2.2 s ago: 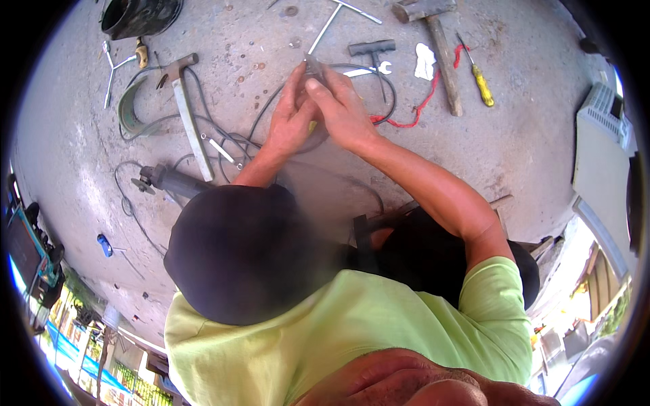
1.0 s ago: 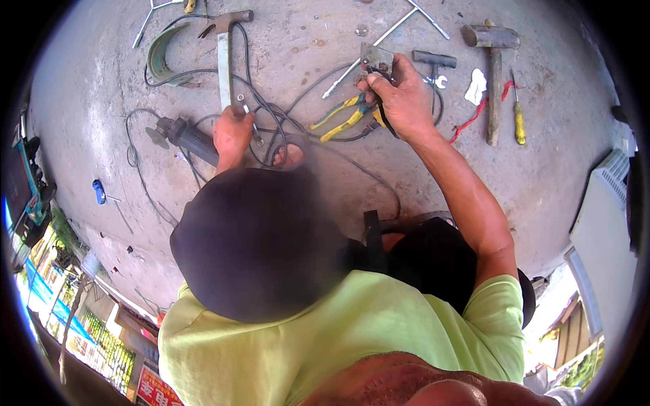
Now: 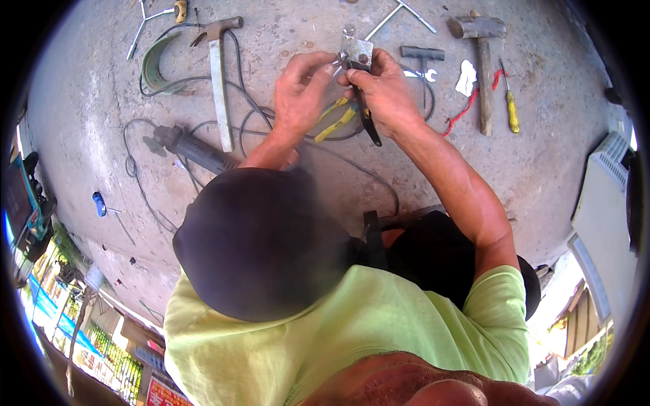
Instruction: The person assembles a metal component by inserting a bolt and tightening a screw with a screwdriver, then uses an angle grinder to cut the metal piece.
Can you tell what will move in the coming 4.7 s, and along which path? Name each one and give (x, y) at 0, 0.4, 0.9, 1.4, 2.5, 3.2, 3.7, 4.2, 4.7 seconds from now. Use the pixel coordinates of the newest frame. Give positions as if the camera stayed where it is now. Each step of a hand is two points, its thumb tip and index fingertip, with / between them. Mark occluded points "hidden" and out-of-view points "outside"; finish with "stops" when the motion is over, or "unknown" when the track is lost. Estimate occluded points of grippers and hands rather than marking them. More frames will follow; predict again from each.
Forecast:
metal bracket with black lever arm: (359, 67) (354, 67) (339, 62) (315, 64) (295, 62) (294, 46) (300, 46) stops
small silver combination wrench: (334, 69) (334, 65) (325, 54) hidden hidden hidden hidden hidden hidden
yellow-handled screwdriver: (510, 103) (510, 103) (510, 103) (510, 103) (513, 98) (391, 76) (384, 78) stops
left hand: (327, 69)/(328, 59) (331, 71)/(332, 59) (324, 65)/(325, 53) (324, 74)/(314, 56) (302, 63)/(296, 50) (305, 53)/(300, 41) (311, 54)/(307, 45) stops
right hand: (348, 71)/(351, 58) (344, 72)/(347, 57) (333, 85)/(344, 52) (320, 102)/(332, 58) (513, 108)/(520, 105) (414, 99)/(405, 66) (408, 102)/(396, 67) (413, 105)/(398, 70) (406, 106)/(393, 73)

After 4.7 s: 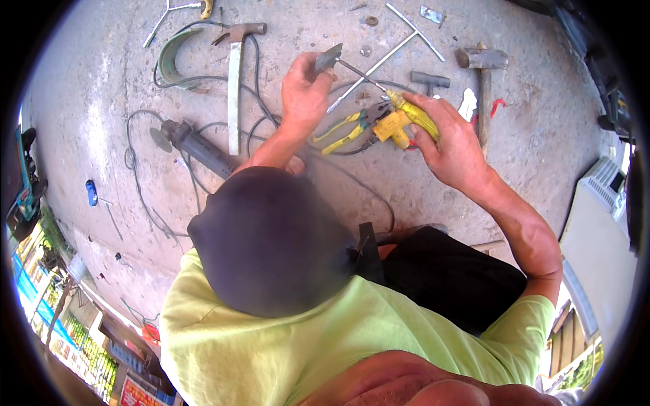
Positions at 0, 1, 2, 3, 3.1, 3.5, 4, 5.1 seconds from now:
metal bracket with black lever arm: (325, 61) (335, 65) (338, 66) (332, 65) (330, 66) (332, 67) (334, 67) (348, 66)
yellow-handled screwdriver: (400, 104) (402, 110) (417, 117) (412, 110) (417, 111) (427, 113) (422, 113) (417, 117)
left hand: (329, 70)/(326, 60) (337, 75)/(336, 63) (340, 75)/(338, 66) (336, 75)/(334, 64) (335, 75)/(334, 65) (334, 79)/(335, 63) (335, 80)/(337, 65) (347, 79)/(348, 65)
right hand: (415, 128)/(407, 97) (416, 127)/(412, 114) (423, 120)/(412, 120) (412, 125)/(416, 123) (414, 123)/(419, 118) (416, 119)/(409, 119) (417, 121)/(414, 119) (424, 121)/(414, 123)

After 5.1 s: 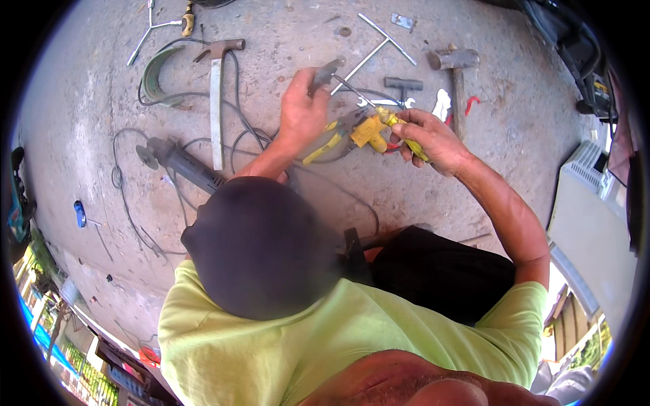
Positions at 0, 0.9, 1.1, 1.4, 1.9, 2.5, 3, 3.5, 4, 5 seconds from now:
yellow-handled screwdriver: (389, 119) (394, 107) (393, 115) (389, 111) (393, 119) (390, 118) (388, 115) (385, 105) (387, 113) (384, 118)
right hand: (398, 123)/(389, 125) (404, 121)/(404, 108) (407, 116)/(392, 126) (399, 128)/(398, 99) (400, 122)/(391, 115) (401, 122)/(387, 118) (397, 127)/(394, 113) (404, 123)/(401, 105) (396, 125)/(395, 110) (394, 127)/(390, 118)

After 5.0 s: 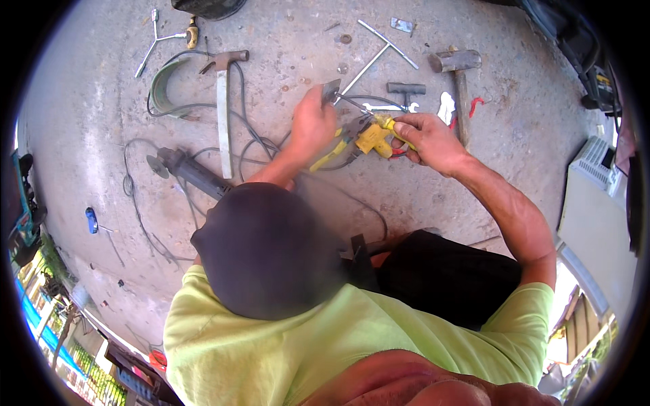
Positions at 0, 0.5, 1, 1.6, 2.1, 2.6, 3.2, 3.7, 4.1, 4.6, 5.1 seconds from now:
metal bracket with black lever arm: (329, 92) (326, 89) (334, 29) (311, 39) (304, 105) (280, 122) (284, 104) (302, 85) (295, 87) (306, 97) (315, 108)
yellow-handled screwdriver: (387, 124) (392, 117) (419, 84) (418, 138) (417, 161) (420, 173) (409, 158) (415, 153) (420, 139) (422, 161) (432, 162)
left hand: (328, 101)/(328, 86) (328, 101)/(329, 85) (333, 45)/(337, 29) (304, 63)/(316, 19) (313, 129)/(302, 80) (285, 150)/(274, 103) (299, 122)/(283, 81) (311, 108)/(296, 65) (301, 106)/(287, 66) (312, 123)/(299, 82) (320, 131)/(307, 91)
right hand: (397, 132)/(393, 123) (404, 136)/(402, 110) (434, 112)/(432, 77) (433, 165)/(435, 119) (435, 184)/(434, 144) (437, 193)/(425, 153) (431, 177)/(419, 146) (435, 146)/(409, 164) (435, 163)/(437, 127) (450, 157)/(421, 161) (447, 177)/(440, 149)

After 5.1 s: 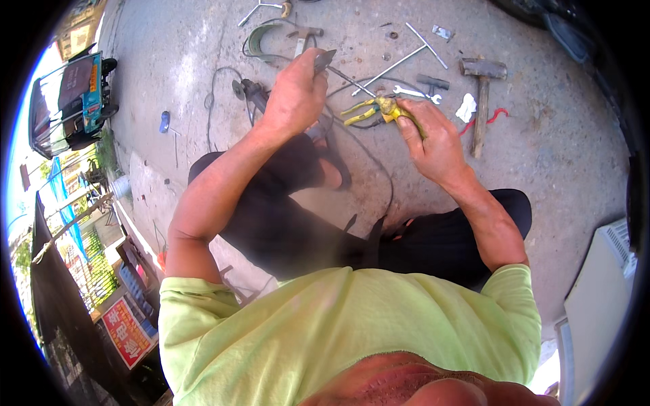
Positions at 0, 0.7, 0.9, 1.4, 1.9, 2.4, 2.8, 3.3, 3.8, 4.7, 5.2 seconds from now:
yellow-handled screwdriver: (390, 107) (393, 108) (393, 113) (389, 101) (394, 108) (389, 113) (392, 109) (398, 107) (391, 108) (396, 120) (393, 118)
left hand: (323, 73)/(322, 53) (327, 74)/(324, 56) (330, 76)/(328, 56) (324, 65)/(320, 45) (328, 69)/(324, 50) (327, 76)/(324, 57) (328, 71)/(324, 53) (328, 70)/(326, 49) (327, 74)/(325, 55) (330, 82)/(329, 65) (325, 82)/(325, 65)
right hand: (399, 119)/(401, 102) (401, 128)/(405, 103) (400, 124)/(400, 108) (397, 115)/(395, 103) (411, 108)/(393, 110) (406, 122)/(398, 111) (404, 118)/(398, 104) (413, 110)/(396, 108) (401, 122)/(399, 104) (409, 117)/(396, 119) (400, 127)/(400, 112)

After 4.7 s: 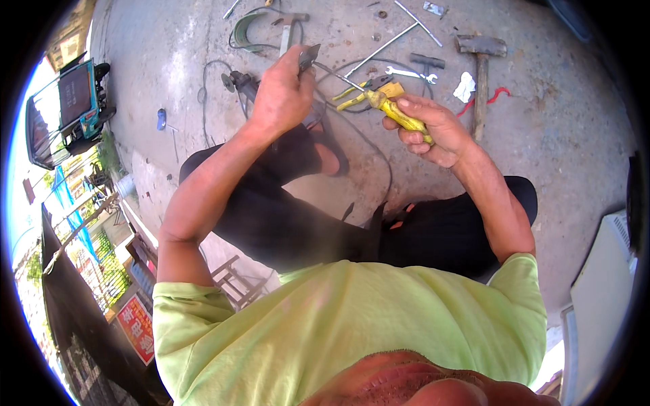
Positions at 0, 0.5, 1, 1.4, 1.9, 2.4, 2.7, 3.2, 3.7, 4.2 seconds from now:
metal bracket with black lever arm: (308, 58) (305, 59) (301, 52) (306, 53) (308, 57) (299, 53) (302, 60) (302, 53) (300, 41) (328, 73)
yellow-handled screwdriver: (385, 105) (381, 103) (382, 99) (389, 99) (386, 97) (379, 93) (378, 103) (384, 97) (387, 95) (396, 94)
left hand: (312, 70)/(310, 52) (306, 71)/(305, 53) (309, 67)/(306, 47) (313, 64)/(309, 43) (312, 69)/(310, 50) (309, 63)/(307, 46) (306, 67)/(304, 47) (309, 64)/(307, 45) (313, 52)/(311, 37) (334, 79)/(349, 47)
right hand: (399, 102)/(386, 104) (389, 113)/(389, 97) (389, 113)/(391, 92) (411, 98)/(395, 101) (398, 106)/(396, 93) (390, 109)/(391, 86) (392, 103)/(383, 104) (392, 115)/(395, 91) (405, 92)/(387, 99) (375, 120)/(373, 106)

